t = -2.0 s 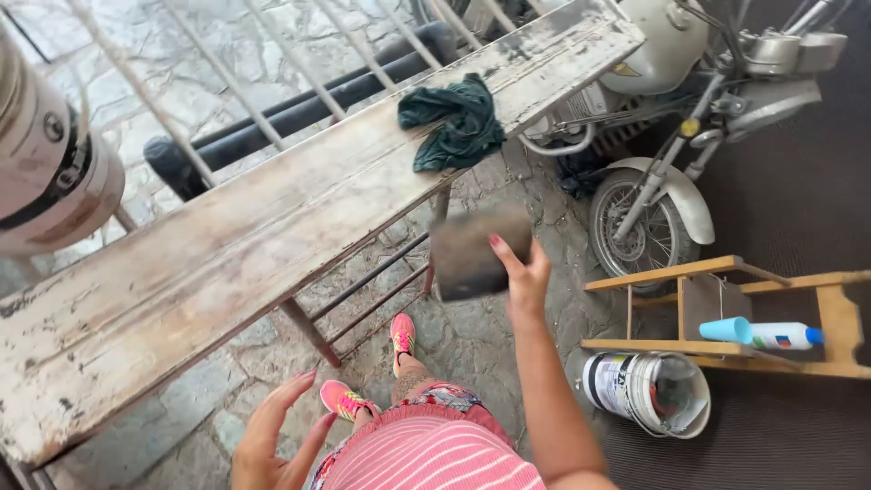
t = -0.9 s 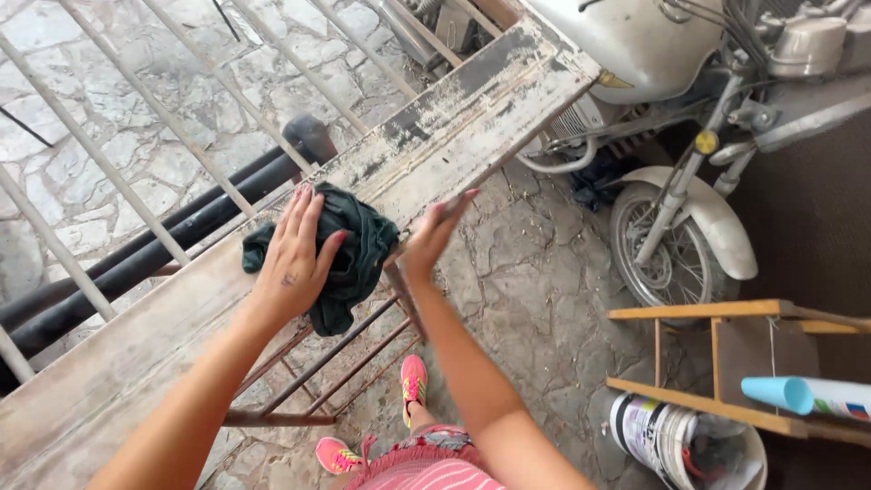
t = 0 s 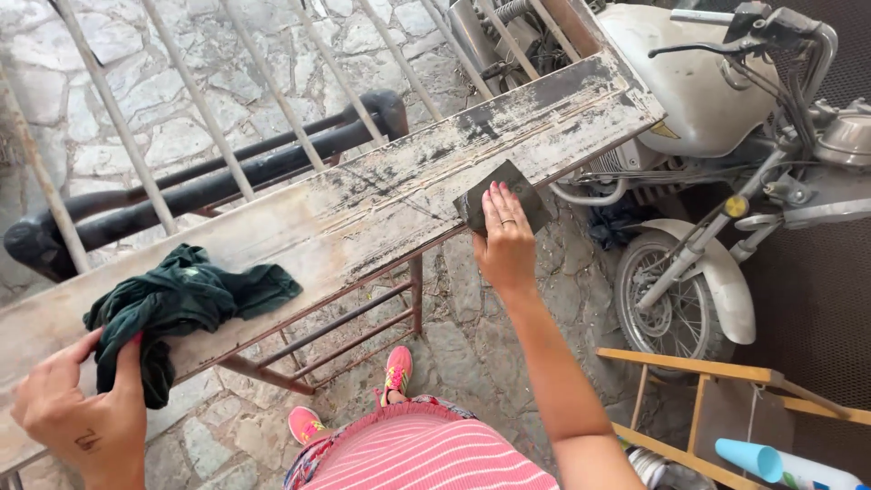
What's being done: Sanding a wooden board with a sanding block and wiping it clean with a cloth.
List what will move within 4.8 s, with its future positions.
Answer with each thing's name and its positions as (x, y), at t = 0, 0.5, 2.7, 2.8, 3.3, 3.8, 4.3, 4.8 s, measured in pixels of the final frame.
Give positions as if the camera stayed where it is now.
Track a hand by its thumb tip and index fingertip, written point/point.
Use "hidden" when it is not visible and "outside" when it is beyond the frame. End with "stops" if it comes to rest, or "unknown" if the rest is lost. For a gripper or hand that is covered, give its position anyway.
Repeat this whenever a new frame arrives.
dark sandpaper sheet: (501, 201) (481, 217) (510, 196) (561, 175) (439, 225) (398, 241) (472, 217) (406, 248)
left hand: (133, 331)/(98, 331) (163, 327)/(106, 327) (130, 348)/(110, 333) (129, 347)/(107, 332) (118, 347)/(105, 325) (113, 343)/(102, 323) stops
right hand: (479, 233)/(486, 192) (468, 231)/(460, 205) (504, 202)/(501, 190) (537, 193)/(533, 173) (425, 243)/(422, 223) (393, 255)/(388, 237) (447, 231)/(438, 213) (390, 259)/(385, 241)

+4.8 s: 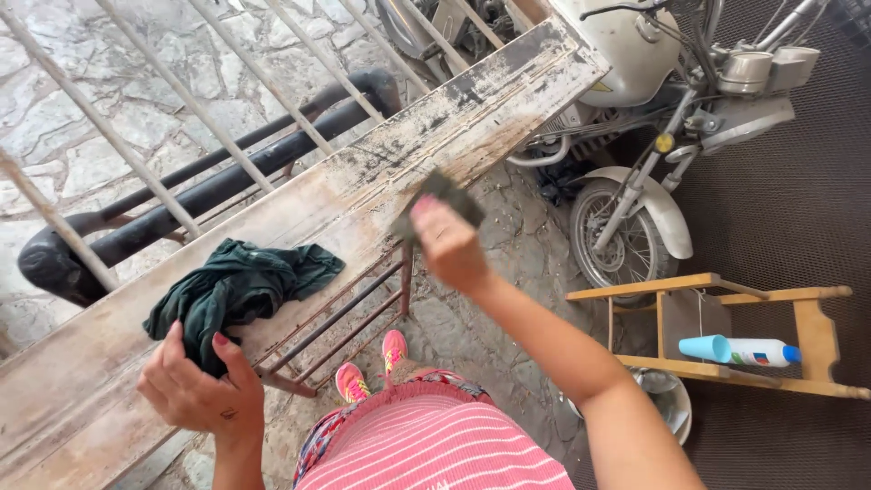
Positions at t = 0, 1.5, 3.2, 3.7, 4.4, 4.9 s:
dark green cloth: (234, 287) (232, 288) (260, 276) (536, 131) (402, 225) (527, 125)
dark sandpaper sheet: (438, 211) (437, 211) (635, 120) (682, 108) (683, 120) (686, 152)
left hand: (208, 338)/(174, 326) (237, 334)/(169, 334) (251, 300)/(258, 324) (532, 141)/(534, 113) (402, 248)/(371, 218) (543, 117)/(540, 86)
right hand: (425, 223)/(417, 208) (419, 219)/(420, 215) (669, 89)/(639, 95) (722, 86)/(701, 88) (722, 98)/(702, 102) (727, 132)/(704, 130)

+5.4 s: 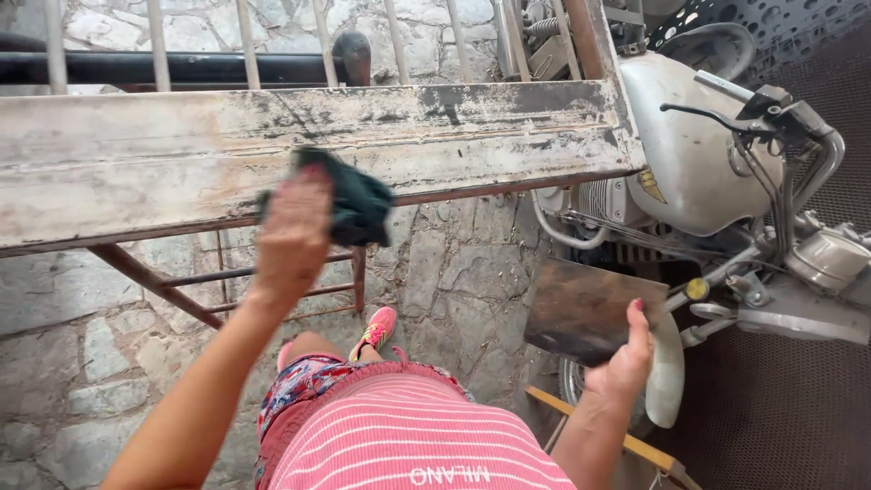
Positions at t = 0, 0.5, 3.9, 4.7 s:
dark green cloth: (338, 201) outside (195, 162) (187, 158)
dark sandpaper sheet: (593, 313) (469, 341) (467, 195) (429, 193)
left hand: (316, 213)/(327, 182) outside (190, 143)/(174, 104) (183, 144)/(176, 92)
right hand: (639, 295)/(625, 302) (513, 343)/(504, 324) (480, 180)/(514, 192) (409, 188)/(466, 198)

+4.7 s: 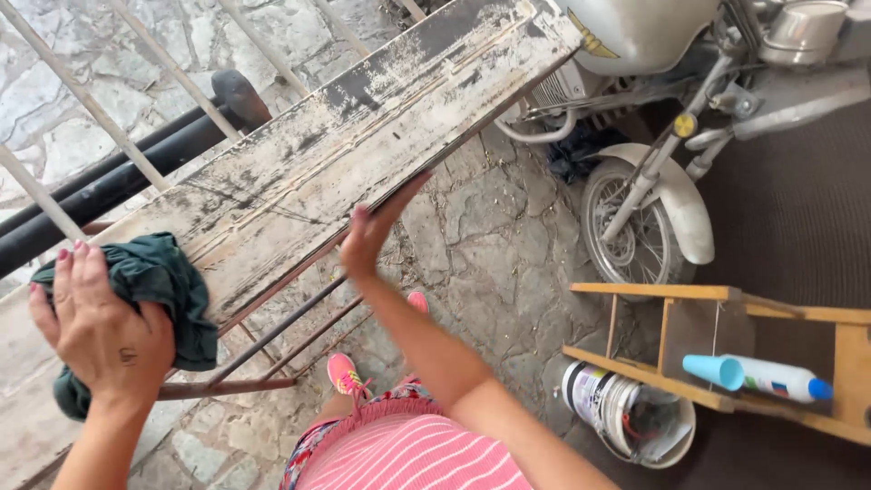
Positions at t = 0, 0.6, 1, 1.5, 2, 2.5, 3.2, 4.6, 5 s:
dark green cloth: (147, 297) (150, 305) (148, 302) (145, 302) (141, 303) (139, 307) (140, 307) (145, 314) (140, 316)
dark sandpaper sheet: (388, 199) (323, 254) (312, 257) (376, 207) (368, 212) (328, 249) (400, 185) (323, 263) (328, 254)
left hand: (135, 287)/(94, 245) (147, 298)/(97, 247) stops
right hand: (366, 209)/(425, 180) (289, 274)/(359, 234) (277, 274)/(348, 239) (359, 207)/(410, 193) (346, 215)/(402, 201) (305, 247)/(370, 224) (390, 179)/(440, 175) (302, 278)/(359, 236) (307, 257)/(369, 230)

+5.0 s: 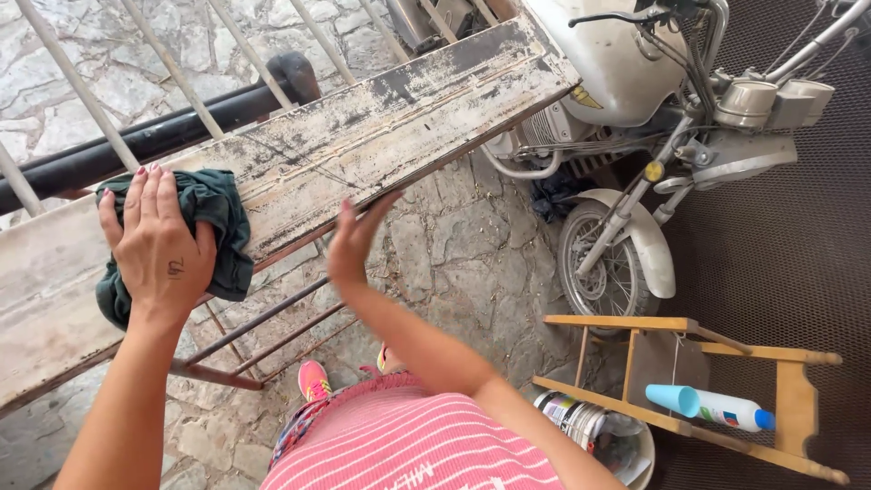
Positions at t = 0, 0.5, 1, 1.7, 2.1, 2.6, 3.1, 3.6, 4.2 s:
dark green cloth: (191, 234) (188, 236) (183, 239) (177, 240) (179, 238) (188, 231) (186, 233) (179, 253) (185, 244)
dark sandpaper sheet: (365, 206) (315, 241) (321, 234) (297, 248) (289, 254) (293, 256) (417, 263) (379, 316) (257, 370)
left hand: (201, 216)/(167, 172) (201, 217)/(165, 172) (201, 217)/(161, 174) (207, 213)/(164, 181) (208, 212)/(166, 179) (215, 212)/(173, 175) (208, 213)/(168, 175) (362, 325)/(356, 307) (285, 388)/(272, 380)
right hand: (350, 201)/(400, 193) (290, 247)/(350, 220) (307, 231)/(361, 214) (277, 249)/(333, 227) (260, 251)/(328, 231) (278, 247)/(331, 231) (463, 222)/(420, 233) (366, 266)/(348, 284) (175, 191)/(179, 181)

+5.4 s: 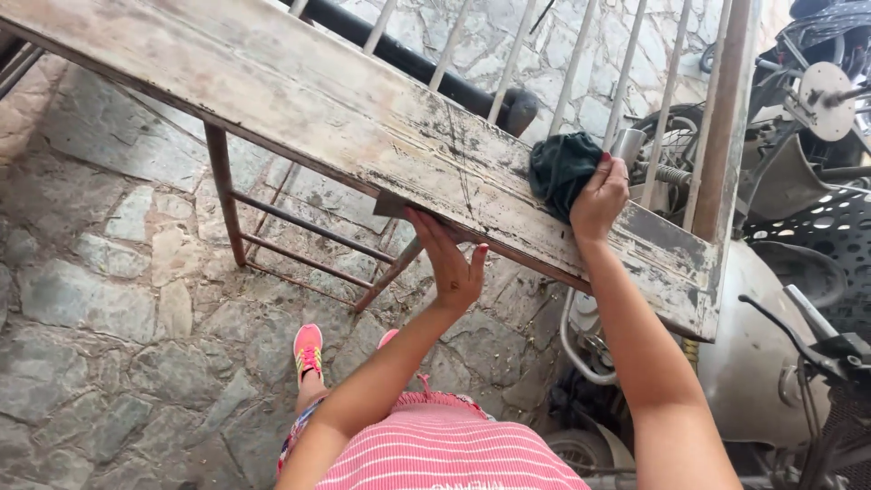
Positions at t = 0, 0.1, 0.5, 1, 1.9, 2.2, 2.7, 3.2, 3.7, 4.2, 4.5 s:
dark sandpaper sheet: (415, 218) (407, 210) (426, 214) (397, 201) (431, 216) (427, 218) (475, 238) (494, 253) (459, 234) (400, 198) (431, 215)
left hand: (490, 245)/(425, 211) (487, 243)/(412, 203) (503, 238)/(417, 205) (464, 204)/(383, 196) (477, 216)/(410, 213) (491, 222)/(413, 214) (536, 248)/(456, 229) (557, 277)/(490, 242) (515, 252)/(459, 227) (462, 204)/(384, 186) (490, 217)/(415, 204)

